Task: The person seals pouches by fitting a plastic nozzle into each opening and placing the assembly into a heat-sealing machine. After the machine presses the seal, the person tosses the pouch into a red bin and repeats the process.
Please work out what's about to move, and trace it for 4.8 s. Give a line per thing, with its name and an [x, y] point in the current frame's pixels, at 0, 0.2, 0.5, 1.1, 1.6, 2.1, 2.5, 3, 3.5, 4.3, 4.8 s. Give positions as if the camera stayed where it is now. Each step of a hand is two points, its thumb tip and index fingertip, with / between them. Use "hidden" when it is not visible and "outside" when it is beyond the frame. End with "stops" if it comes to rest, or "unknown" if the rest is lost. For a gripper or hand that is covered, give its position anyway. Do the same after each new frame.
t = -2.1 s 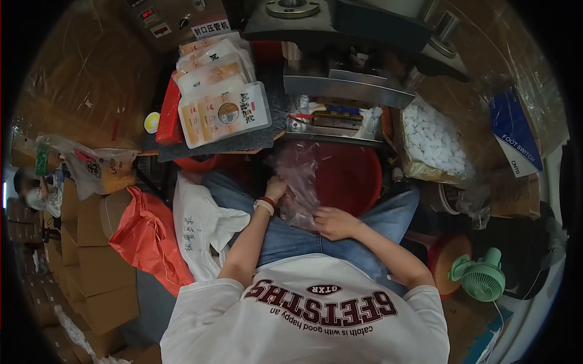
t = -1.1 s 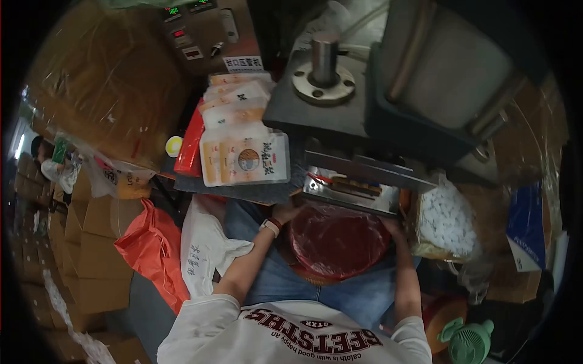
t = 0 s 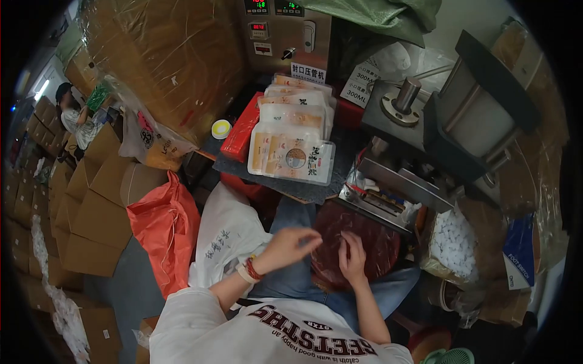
stack of printed pouches: [291, 157] [294, 157] [295, 158] [290, 162] [283, 160] [282, 161] [283, 159] [272, 158] [278, 173] [275, 184] [272, 186]
stack of printed pouches: [291, 122] [291, 122] [291, 122] [291, 122] [291, 122] [291, 122] [291, 122] [291, 122] [291, 122] [283, 134] [285, 138]
left hand: [319, 245]/[316, 238] [287, 167]/[279, 142] [287, 160]/[291, 123] [284, 159]/[292, 124] [283, 165]/[275, 140] unknown
right hand: [343, 243]/[343, 233] [314, 197]/[338, 176] [306, 170]/[337, 150] [304, 170]/[332, 152] [298, 169]/[318, 153] [306, 157]/[322, 142] [304, 155]/[320, 143] [294, 169]/[292, 155] [320, 151]/[330, 149] [294, 139]/[298, 116] [298, 130]/[293, 118]

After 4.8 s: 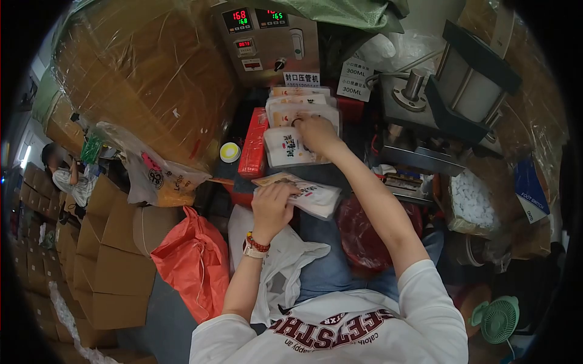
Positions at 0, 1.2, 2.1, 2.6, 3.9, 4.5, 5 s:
stack of printed pouches: [299, 194] [304, 141] [310, 151] stops
stack of printed pouches: [295, 146] [311, 118] stops
printed white and orange pouch: hidden hidden [329, 191] [393, 195] [423, 194] [423, 194] hidden
printed white and orange pouch: hidden hidden hidden [366, 212] [324, 188] [401, 228] [402, 208]
white plastic nozzle: hidden hidden hidden hidden [467, 192] [421, 202] hidden
left hand: [289, 201]/[296, 192] [332, 151]/[319, 117] [324, 209]/[329, 193] [364, 222]/[377, 208] [325, 210]/[334, 188] [401, 227]/[400, 224] [397, 195]/[393, 199]
right hand: [308, 135]/[299, 125] [377, 235]/[372, 233] [466, 188]/[467, 181] [426, 226]/[431, 214] [464, 193]/[466, 187] [422, 214]/[427, 195] [453, 200]/[455, 192]

